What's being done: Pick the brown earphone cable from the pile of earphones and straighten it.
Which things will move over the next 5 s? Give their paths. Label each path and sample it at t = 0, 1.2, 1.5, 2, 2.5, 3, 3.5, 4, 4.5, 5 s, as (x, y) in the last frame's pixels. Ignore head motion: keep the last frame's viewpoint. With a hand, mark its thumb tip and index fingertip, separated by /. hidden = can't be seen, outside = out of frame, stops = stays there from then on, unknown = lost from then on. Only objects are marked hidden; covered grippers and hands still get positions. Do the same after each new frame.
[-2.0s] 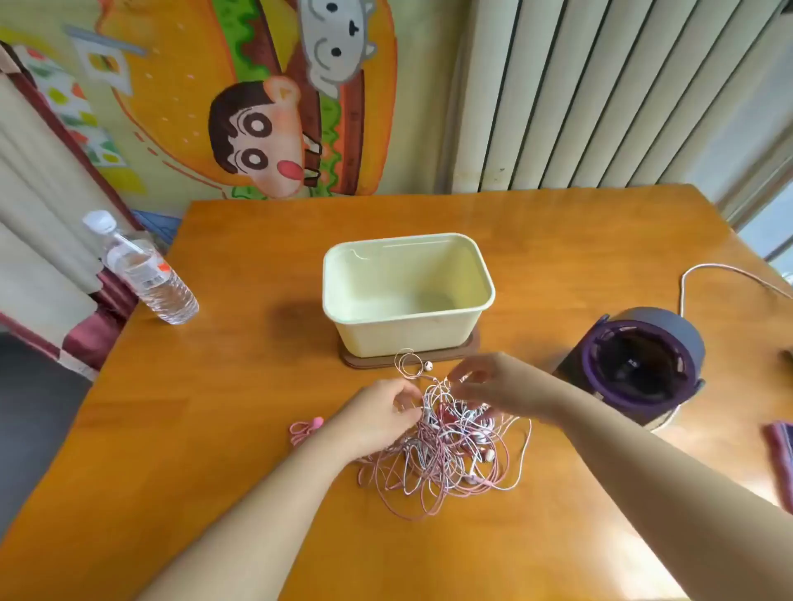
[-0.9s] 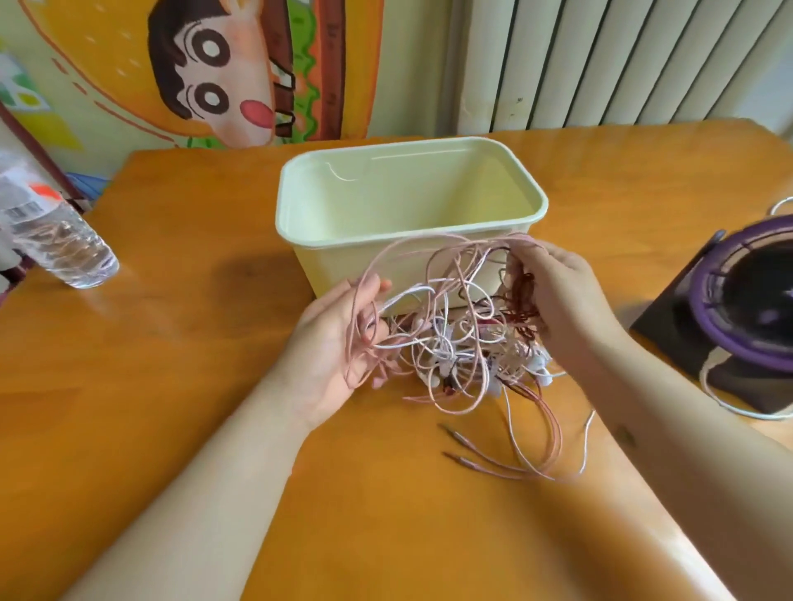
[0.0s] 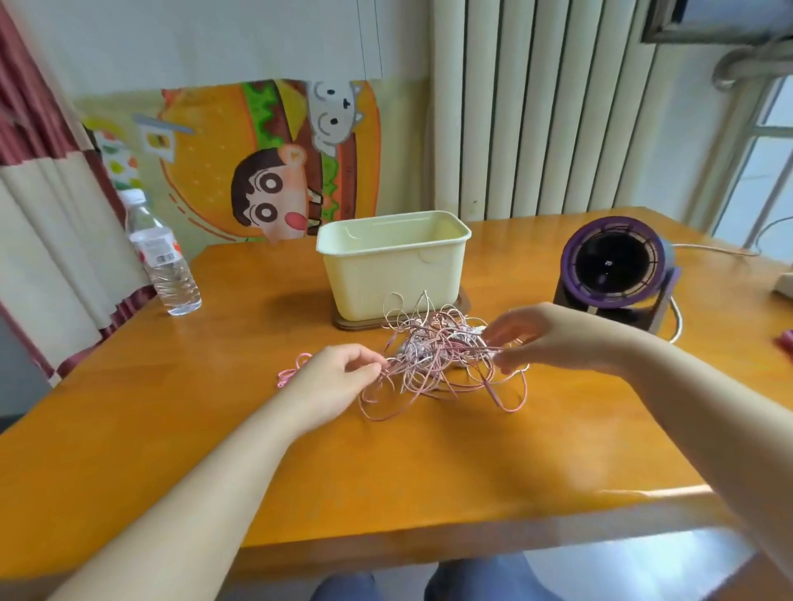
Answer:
reddish-brown earphone cable: hidden (456, 353) (448, 339) (462, 263) (452, 212) (475, 220) (472, 207) (445, 235) (446, 187) (437, 161)
tangle of white and pink earphones: (437, 353) (435, 370) (436, 372) (448, 350) (414, 336) (405, 337) (384, 325) (392, 320) (425, 308) (417, 299)
left hand: (379, 362)/(392, 363) (415, 388)/(428, 374) (414, 384)/(424, 361) (413, 370)/(412, 356) (428, 216)/(428, 191) (353, 213)/(362, 215) (295, 183)/(297, 190) (323, 113)/(332, 110) (379, 240)/(373, 241) (419, 223)/(416, 205)
right hand: (490, 361)/(478, 339) (438, 334)/(446, 334) (436, 326)/(442, 329) (444, 241)/(447, 250) (406, 188)/(433, 218) (452, 175)/(445, 210) (454, 168)/(452, 199) (482, 270)/(493, 272) (455, 99)/(444, 107) (432, 80)/(433, 89)

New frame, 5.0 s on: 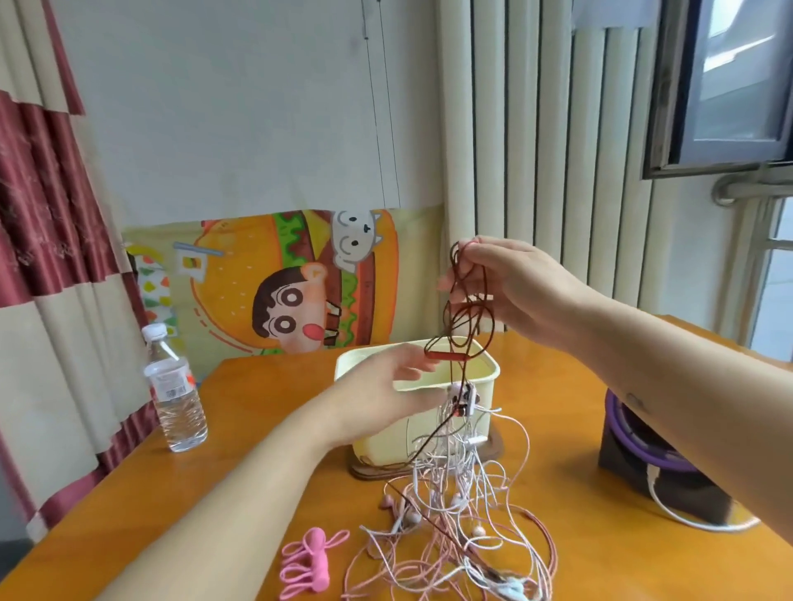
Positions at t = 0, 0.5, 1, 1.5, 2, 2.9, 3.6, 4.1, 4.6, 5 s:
reddish-brown earphone cable: (467, 328) (483, 347) (485, 345) (495, 357) (509, 368) (510, 373) (482, 340) (474, 319) (426, 383) (465, 324)
tangle of white and pink earphones: (456, 508) (448, 515) (444, 511) (446, 519) (454, 518) (451, 524) stops
left hand: (449, 389)/(444, 364) (445, 404)/(442, 412) (425, 389)/(431, 398) (429, 382)/(438, 391) (399, 358)/(416, 377) (392, 397)/(400, 404) (441, 362)/(460, 381) (363, 257)/(394, 251) (392, 245)/(423, 251) (283, 271)/(313, 280)
right hand: (458, 250)/(461, 264) (472, 266)/(481, 288) (470, 264)/(482, 285) (466, 273)/(473, 307) (481, 254)/(498, 318) (470, 255)/(472, 306) (490, 261)/(473, 263) (441, 342)/(461, 348) (394, 463)/(403, 475) (488, 320)/(483, 341)

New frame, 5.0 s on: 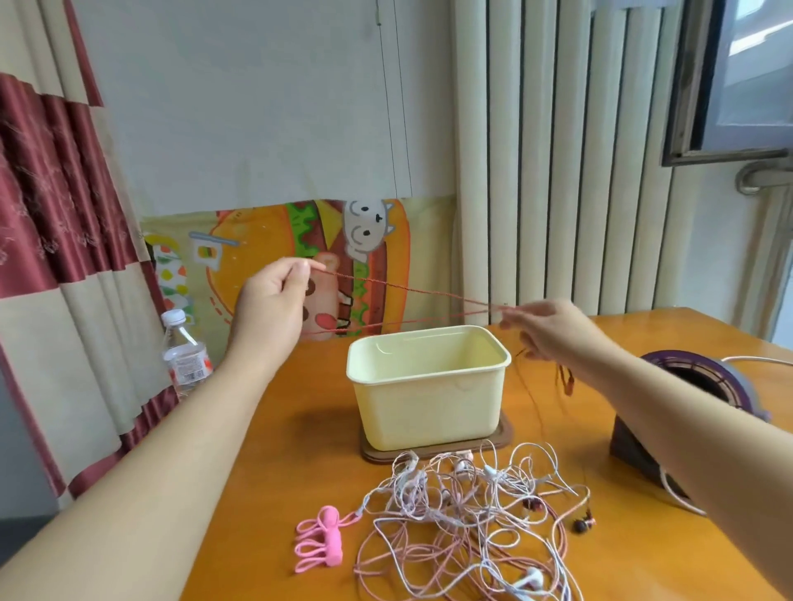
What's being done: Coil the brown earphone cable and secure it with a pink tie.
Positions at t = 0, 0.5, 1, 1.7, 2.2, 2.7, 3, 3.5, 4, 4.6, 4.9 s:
reddish-brown earphone cable: (477, 310) (458, 252) (332, 288) (221, 408) (242, 397) (237, 424) (235, 424) (219, 428) (216, 440) (216, 420) (238, 393)
left hand: (298, 256)/(327, 265) (302, 302)/(313, 315) (216, 326)/(239, 345) (156, 373)/(175, 355) (238, 366)/(246, 362) (141, 381)/(138, 381) (116, 399)/(108, 401) (211, 387)/(224, 393) (167, 387)/(192, 381) (198, 346)/(212, 360) (146, 313)/(158, 326)
right hand: (500, 307)/(495, 327) (454, 229)/(454, 243) (294, 220)/(291, 238) (208, 329)/(202, 360) (233, 307)/(222, 339) (323, 305)/(307, 321) (346, 318)/(327, 322) (285, 265)/(254, 272) (291, 326)/(276, 341) (204, 347)/(201, 347) (282, 253)/(279, 262)

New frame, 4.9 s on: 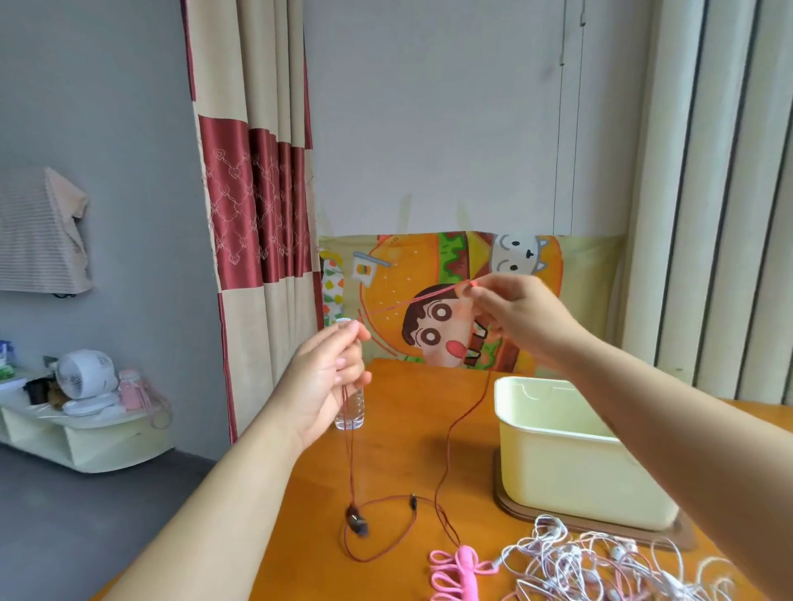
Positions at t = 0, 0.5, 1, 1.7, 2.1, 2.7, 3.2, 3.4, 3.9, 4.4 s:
reddish-brown earphone cable: (415, 409) (430, 422) (430, 415) (423, 456) (417, 440) (414, 466) (407, 477) (411, 477) (412, 473) (412, 467)
left hand: (358, 323)/(369, 336) (403, 361)/(410, 385) (395, 323)/(408, 352) (350, 326)/(367, 312) (399, 352)/(421, 345) (377, 364)/(389, 359) (395, 420)/(411, 419) (415, 438)/(431, 452) (415, 432)/(430, 442) (414, 433)/(429, 441)
right hand: (469, 285)/(461, 293) (469, 330)/(460, 324) (475, 330)/(462, 325) (471, 409)/(468, 408) (405, 380)/(389, 346) (403, 415)/(394, 430) (393, 428)/(406, 452) (398, 417)/(410, 445) (404, 408)/(418, 434) (399, 405)/(411, 431)

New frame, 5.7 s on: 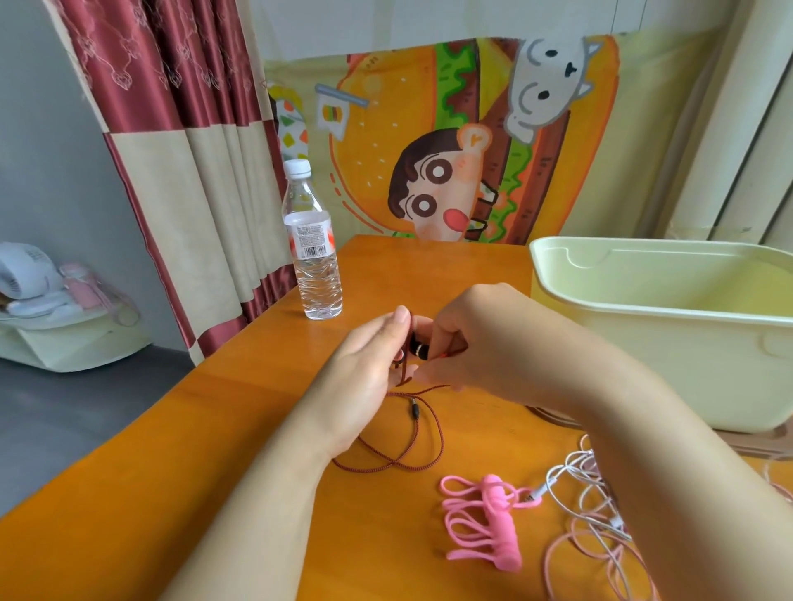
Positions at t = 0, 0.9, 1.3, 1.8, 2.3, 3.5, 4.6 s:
reddish-brown earphone cable: (408, 378) (393, 350) (385, 344) (414, 362) (360, 321) (383, 343) (395, 357)
left hand: (405, 309)/(449, 331) (364, 283)/(390, 286) (361, 288)/(374, 268) (406, 311)/(450, 340) (320, 270)/(360, 257) (377, 297)/(421, 315) (397, 310)/(446, 335)
right hand: (405, 372)/(432, 371) (405, 315)/(423, 354) (396, 366)/(398, 388) (416, 258)/(418, 301) (385, 360)/(382, 393) (385, 315)/(402, 361) (392, 318)/(410, 341)

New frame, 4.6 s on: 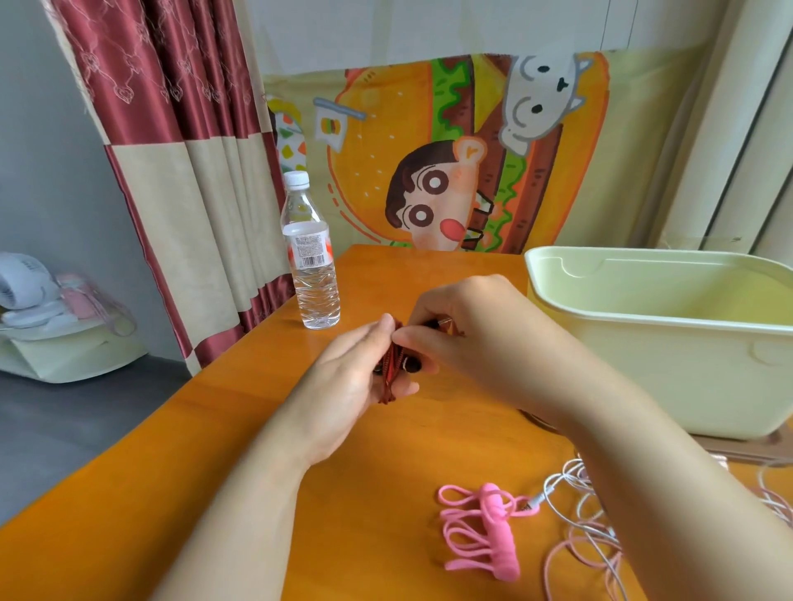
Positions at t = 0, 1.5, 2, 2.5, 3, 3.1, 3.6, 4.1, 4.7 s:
reddish-brown earphone cable: (393, 366) (388, 338) (399, 343) (412, 361) (416, 350) (418, 355) (429, 332) (431, 361) (408, 330)
bunch of pink cable ties: (487, 530) (487, 530) (487, 530) (487, 530) (487, 530) (487, 530) (487, 530) (487, 530) (434, 421)
left hand: (395, 319)/(443, 344) (357, 289)/(372, 341) (388, 311)/(413, 353) (406, 315)/(428, 382) (443, 365)/(442, 391) (432, 368)/(433, 387) (426, 337)/(404, 353) (426, 371)/(424, 409) (408, 339)/(409, 378)
right hand: (389, 326)/(408, 350) (394, 329)/(396, 353) (393, 331)/(388, 346) (396, 351)/(386, 350) (401, 355)/(399, 358) (406, 354)/(405, 356) (410, 333)/(408, 336) (469, 442)/(468, 445) (451, 422)/(458, 406)

